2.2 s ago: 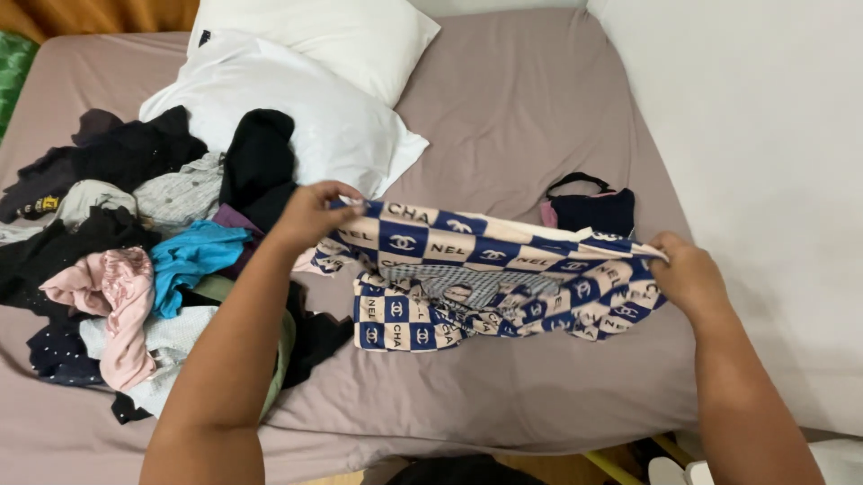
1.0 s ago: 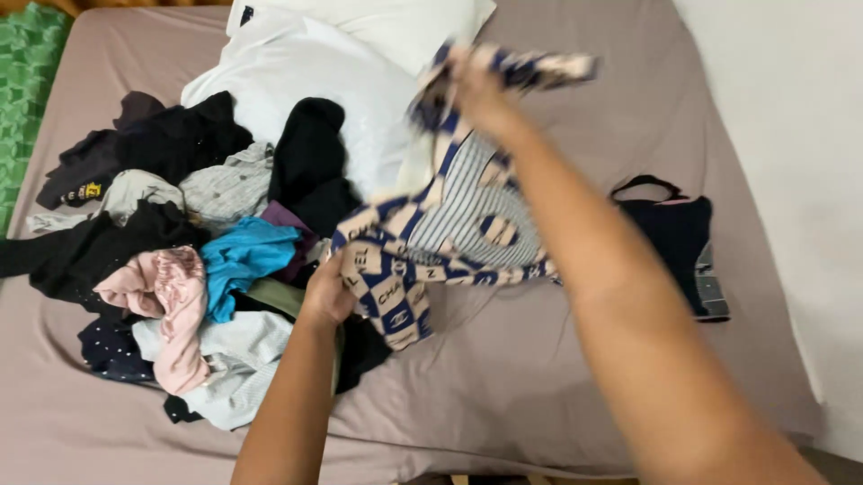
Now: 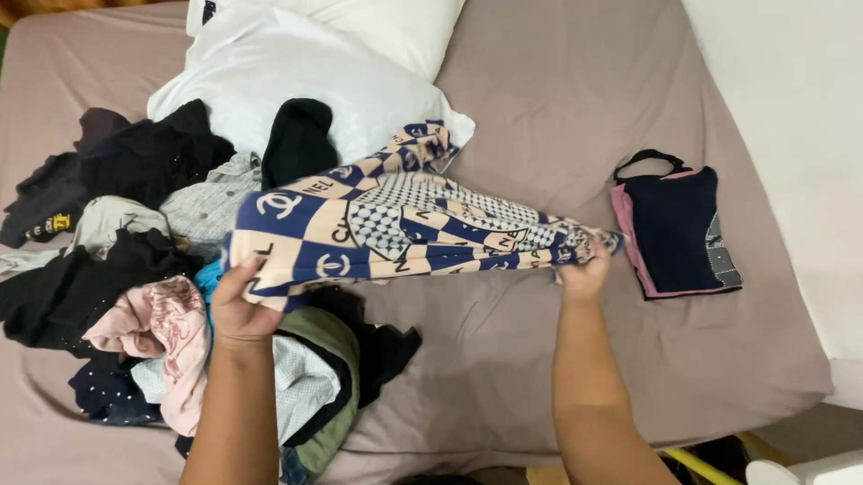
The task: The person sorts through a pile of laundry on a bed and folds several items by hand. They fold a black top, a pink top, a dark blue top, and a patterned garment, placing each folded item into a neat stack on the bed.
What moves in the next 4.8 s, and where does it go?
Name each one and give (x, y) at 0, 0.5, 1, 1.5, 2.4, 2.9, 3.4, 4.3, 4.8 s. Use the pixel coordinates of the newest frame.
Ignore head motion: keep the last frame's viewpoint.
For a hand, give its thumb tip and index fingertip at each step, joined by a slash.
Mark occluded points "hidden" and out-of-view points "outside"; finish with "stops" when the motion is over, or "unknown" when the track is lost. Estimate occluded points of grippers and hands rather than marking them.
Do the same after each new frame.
navy and cream checkered Chanel shirt: (425, 226) (462, 189) (434, 254) (491, 163) (456, 244) (452, 257) (439, 255) (428, 259) (491, 216)
left hand: (262, 260)/(279, 227) (249, 231)/(270, 210) (281, 257)/(296, 247) (220, 197)/(258, 181) (281, 245)/(293, 229) (328, 258)/(338, 252) (305, 262)/(312, 255) (269, 254)/(278, 243) (317, 179)/(330, 170)
right hand: (593, 234)/(581, 224) (660, 179)/(652, 145) (610, 232)/(592, 233) (714, 145)/(706, 132) (650, 239)/(654, 232) (592, 222)/(594, 216) (572, 164)/(598, 161) (611, 286)/(599, 287) (709, 75)/(705, 73)

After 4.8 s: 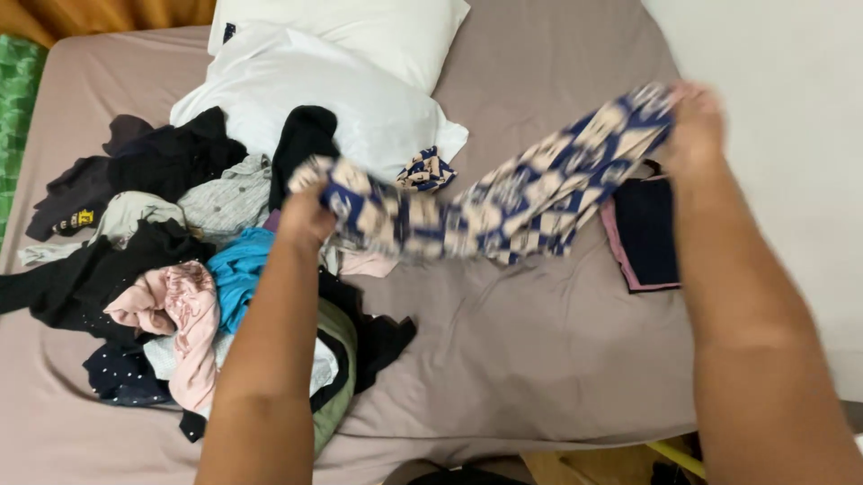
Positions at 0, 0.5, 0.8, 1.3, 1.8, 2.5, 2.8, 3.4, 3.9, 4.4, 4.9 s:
navy and cream checkered Chanel shirt: (485, 216) (529, 141) (509, 215) (514, 246) (516, 243) (516, 223) stops
left hand: (324, 176)/(337, 169) (253, 193)/(241, 169) (341, 307)/(314, 293) (368, 353)/(332, 352) (371, 320)/(377, 320) (404, 259)/(378, 246) (396, 267)/(381, 258) (370, 308)/(368, 299) (364, 309)/(371, 297) (352, 296)/(346, 275) (388, 268)/(380, 248)
right hand: (687, 89)/(683, 86) outside (748, 274)/(744, 267) (710, 310)/(704, 300) (693, 249)/(695, 249) (681, 205)/(681, 208) (667, 212)/(680, 213) (670, 247)/(688, 237) (487, 276)/(486, 264) (462, 281)/(469, 264) (432, 264)/(435, 253)

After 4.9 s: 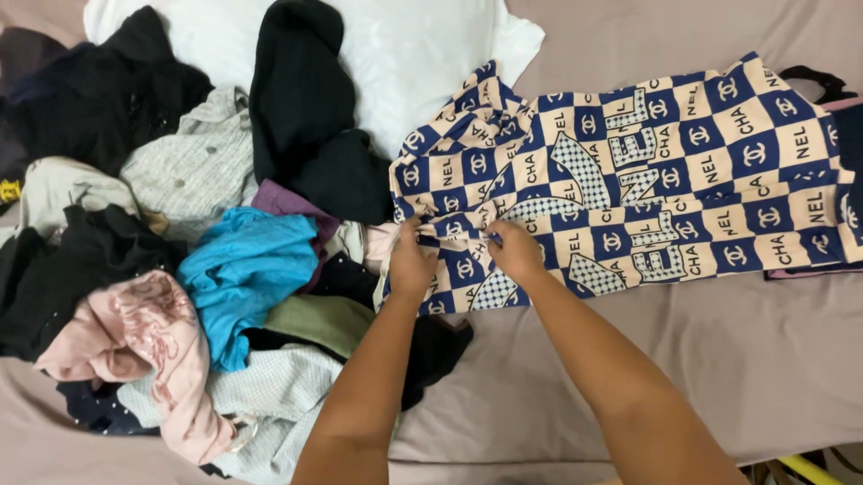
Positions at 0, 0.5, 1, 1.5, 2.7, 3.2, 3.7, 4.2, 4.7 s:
navy and cream checkered Chanel shirt: (610, 189) (618, 192) (611, 181) (634, 173) (603, 150) (633, 180) (617, 194) (615, 193) (591, 200)
left hand: (430, 248)/(416, 222) (421, 269)/(418, 263) (439, 262)/(440, 244) (457, 127)/(453, 91) (454, 104)/(454, 83) (422, 160)/(421, 145) (436, 217)/(433, 200) (569, 189)/(577, 170) (621, 213)/(637, 185)
right hand: (488, 243)/(492, 225) (531, 267)/(527, 269) (515, 288)/(506, 268) (575, 122)/(572, 108) (745, 70)/(758, 44) outside (852, 165)/outside (802, 131)/(836, 98) outside/(861, 110)

